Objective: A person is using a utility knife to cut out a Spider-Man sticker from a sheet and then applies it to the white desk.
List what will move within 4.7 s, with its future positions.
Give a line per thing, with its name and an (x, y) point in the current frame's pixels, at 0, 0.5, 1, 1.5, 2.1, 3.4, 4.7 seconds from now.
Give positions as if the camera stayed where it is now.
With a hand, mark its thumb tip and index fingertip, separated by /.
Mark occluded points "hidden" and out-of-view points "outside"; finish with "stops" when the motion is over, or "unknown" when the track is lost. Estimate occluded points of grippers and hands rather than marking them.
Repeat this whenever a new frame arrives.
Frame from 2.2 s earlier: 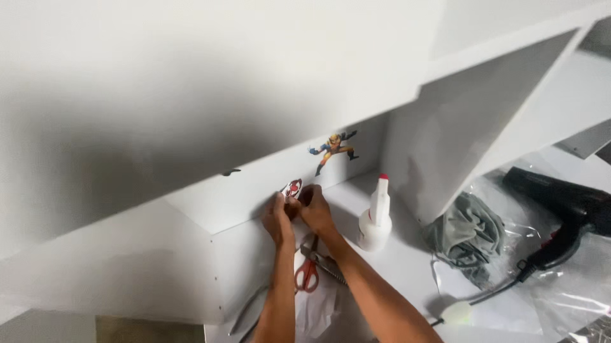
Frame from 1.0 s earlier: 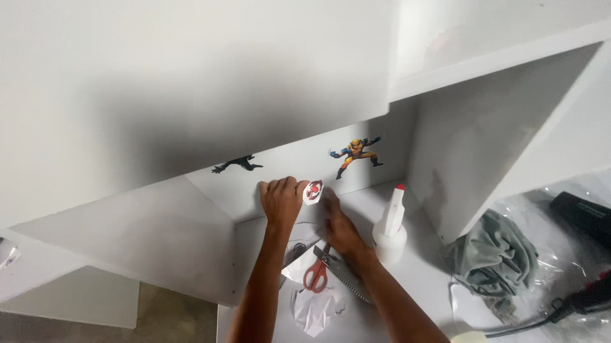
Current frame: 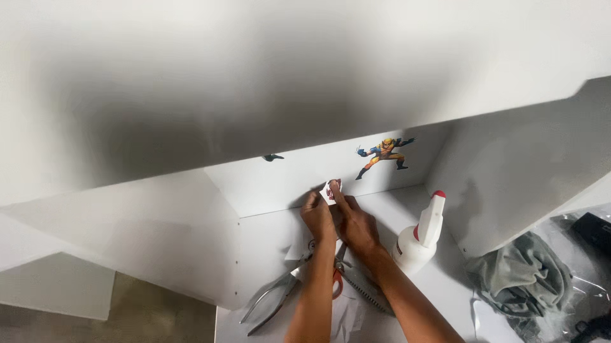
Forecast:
left hand: (328, 195)/(334, 193) (332, 194)/(333, 192) (329, 199)/(332, 196) (329, 198)/(332, 199) (323, 198)/(328, 200) (323, 200)/(327, 202) (324, 202)/(321, 202)

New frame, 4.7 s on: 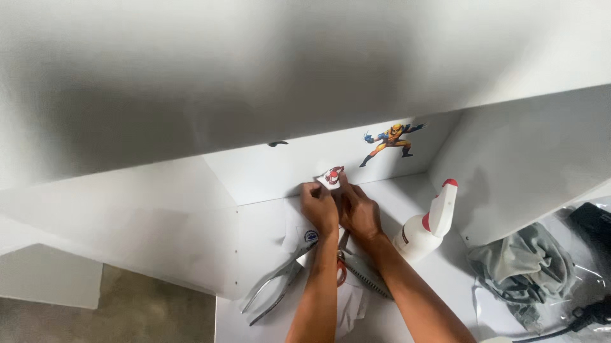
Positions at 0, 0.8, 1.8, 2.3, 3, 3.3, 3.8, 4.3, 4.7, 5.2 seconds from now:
left hand: (324, 190)/(321, 190) (334, 170)/(322, 172) (325, 178)/(319, 176) (317, 176)/(313, 177) (306, 179)/(301, 185) (318, 183)/(301, 189) (320, 182)/(306, 187) (322, 185)/(306, 187) (321, 182)/(307, 186) (311, 203)/(300, 202)
right hand: (342, 200)/(339, 177) (338, 206)/(332, 190) (335, 207)/(331, 196) (331, 209)/(332, 205) (330, 212)/(321, 204) (327, 212)/(319, 204) (328, 212)/(320, 202) (326, 210)/(325, 205) (327, 211)/(327, 206) (330, 213)/(329, 206)

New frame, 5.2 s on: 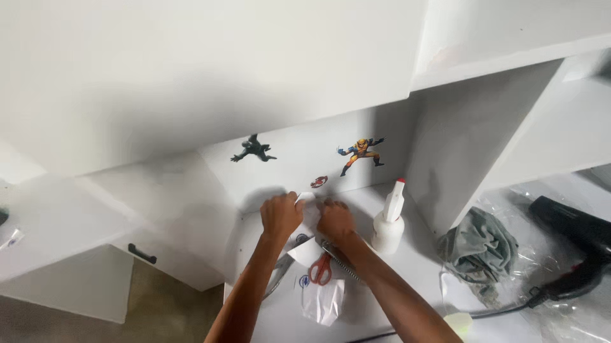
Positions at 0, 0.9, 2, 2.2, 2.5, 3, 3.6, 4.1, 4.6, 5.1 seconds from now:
left hand: (302, 208)/(294, 209) (339, 158)/(324, 181) (329, 160)/(319, 183) (346, 158)/(315, 173) (338, 159)/(323, 181) (340, 159)/(325, 180) (340, 162)/(322, 182) (335, 160)/(319, 180) (338, 159)/(324, 172) (284, 236)/(293, 244)
right hand: (320, 217)/(319, 212) outside/(350, 332) (366, 338)/(358, 328) outside/(354, 329) outside/(355, 333) outside/(352, 333) outside/(358, 332) (375, 341)/(363, 329) outside/(360, 332) (411, 327)/(408, 311)

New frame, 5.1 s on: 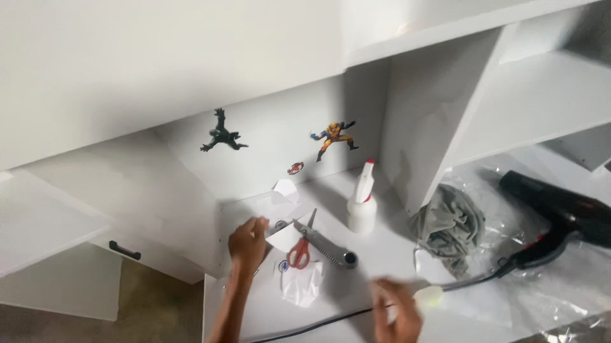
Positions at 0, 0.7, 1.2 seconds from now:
white spray bottle with red nozzle: (362, 204) (386, 226) (403, 231)
left hand: (260, 224)/(270, 231) (298, 247)/(296, 232) (289, 240)/(284, 229)
right hand: (382, 302)/(380, 288) (367, 247)/(392, 210) (386, 246)/(406, 217)

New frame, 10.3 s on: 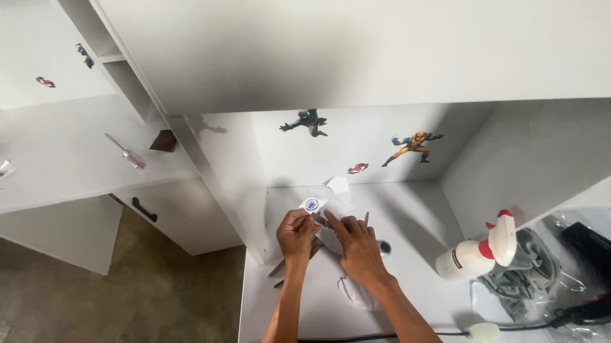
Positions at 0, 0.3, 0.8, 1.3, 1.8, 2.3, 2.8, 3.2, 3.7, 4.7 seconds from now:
round blue and white sticker: (311, 204) (313, 204) (314, 205) (317, 207) (319, 207) (321, 209) stops
right hand: (350, 249)/(328, 217) (343, 244)/(329, 216) (340, 243)/(328, 219) (337, 246)/(327, 219) stops

